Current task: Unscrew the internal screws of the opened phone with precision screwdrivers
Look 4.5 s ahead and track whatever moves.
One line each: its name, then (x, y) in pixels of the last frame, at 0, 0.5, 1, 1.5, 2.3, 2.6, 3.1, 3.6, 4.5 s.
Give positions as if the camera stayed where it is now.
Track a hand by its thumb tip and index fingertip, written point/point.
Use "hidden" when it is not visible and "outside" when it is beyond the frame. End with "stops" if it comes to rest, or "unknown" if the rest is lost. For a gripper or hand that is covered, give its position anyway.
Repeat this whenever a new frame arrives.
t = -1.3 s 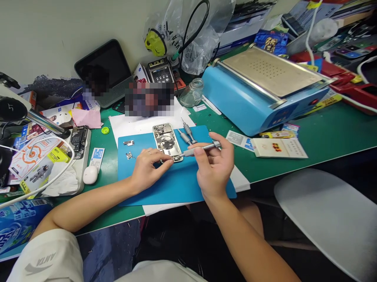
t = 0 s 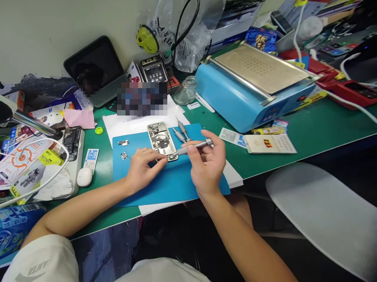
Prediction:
silver precision screwdriver: (193, 146) (194, 147) (195, 147) (195, 141) (174, 152) (172, 152) stops
left hand: (168, 159)/(168, 162) (169, 159)/(169, 161) (170, 160)/(169, 156) (183, 198)/(171, 191) (184, 196)/(174, 189) stops
right hand: (189, 147)/(201, 133) (189, 147)/(201, 133) (190, 147)/(203, 133) (189, 146)/(205, 128) (168, 157)/(174, 145) (167, 157)/(171, 144) (167, 158)/(171, 145) (167, 159)/(173, 145) (167, 157)/(171, 143)

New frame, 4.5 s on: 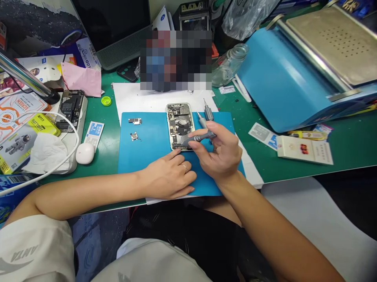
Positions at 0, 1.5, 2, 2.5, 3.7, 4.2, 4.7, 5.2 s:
left hand: (196, 189)/(184, 179) (202, 192)/(177, 187) unknown
right hand: (187, 143)/(209, 125) (179, 143)/(191, 124) (182, 145)/(195, 124) (185, 142)/(197, 123) (191, 141)/(194, 122) (190, 139)/(194, 123) (186, 140)/(195, 125) (186, 140)/(190, 126)

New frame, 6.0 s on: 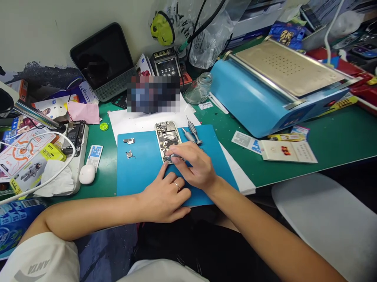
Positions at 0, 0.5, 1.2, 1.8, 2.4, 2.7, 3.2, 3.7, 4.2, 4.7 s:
silver precision screwdriver: (174, 157) (213, 129) (196, 135) (186, 133) stops
right hand: (173, 158)/(170, 150) (210, 131)/(217, 135) (204, 135)/(194, 130) (195, 136)/(190, 129) (191, 140)/(186, 140) (188, 140)/(187, 142) (185, 140)/(190, 148) (185, 140)/(189, 150) (183, 141)/(190, 152) (185, 140)/(186, 147)

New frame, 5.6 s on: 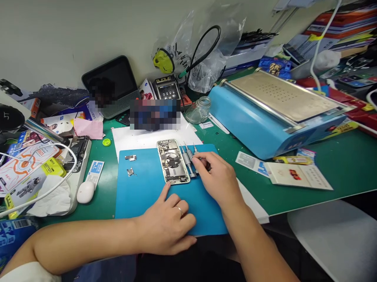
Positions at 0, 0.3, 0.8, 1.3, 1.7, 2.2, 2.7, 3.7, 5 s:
dark gray precision screwdriver: (199, 158) (198, 156) (198, 156) (199, 159) (198, 157) (199, 159) (199, 159) (197, 159) (206, 153)
right hand: (195, 159)/(192, 159) (199, 158)/(193, 156) (202, 157)/(194, 156) (206, 156)/(203, 146) (196, 160)/(194, 156) (195, 163)/(192, 153) (194, 163)/(196, 159) (195, 164)/(195, 166) (215, 154)/(212, 155)

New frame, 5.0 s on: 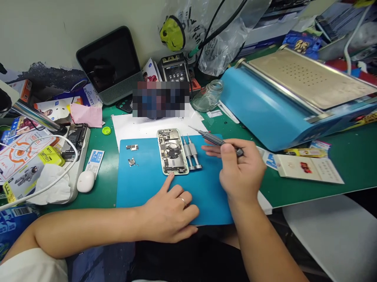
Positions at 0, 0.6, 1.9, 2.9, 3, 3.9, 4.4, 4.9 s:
dark gray precision screwdriver: (218, 142) (229, 152) (194, 150) (195, 156) (194, 156) (183, 160) stops
right hand: (224, 143)/(219, 144) (233, 146)/(236, 138) (184, 155)/(198, 136) (185, 160)/(199, 144) (184, 161)/(196, 144) (177, 163)/(183, 149) (175, 165)/(177, 156) (175, 165)/(181, 154)

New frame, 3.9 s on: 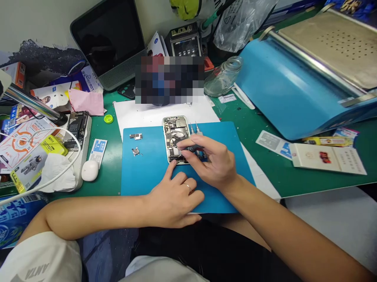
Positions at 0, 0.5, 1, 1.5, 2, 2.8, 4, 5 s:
dark gray precision screwdriver: (190, 149) (188, 151) (187, 150) (189, 149) (190, 149) (189, 149) (196, 147) (200, 144)
right hand: (182, 152)/(192, 137) (180, 154)/(185, 144) (180, 154)/(189, 142) (184, 152)/(189, 140) (184, 152)/(191, 139) (182, 152)/(191, 136) (190, 151)/(204, 133) (192, 148)/(203, 127)

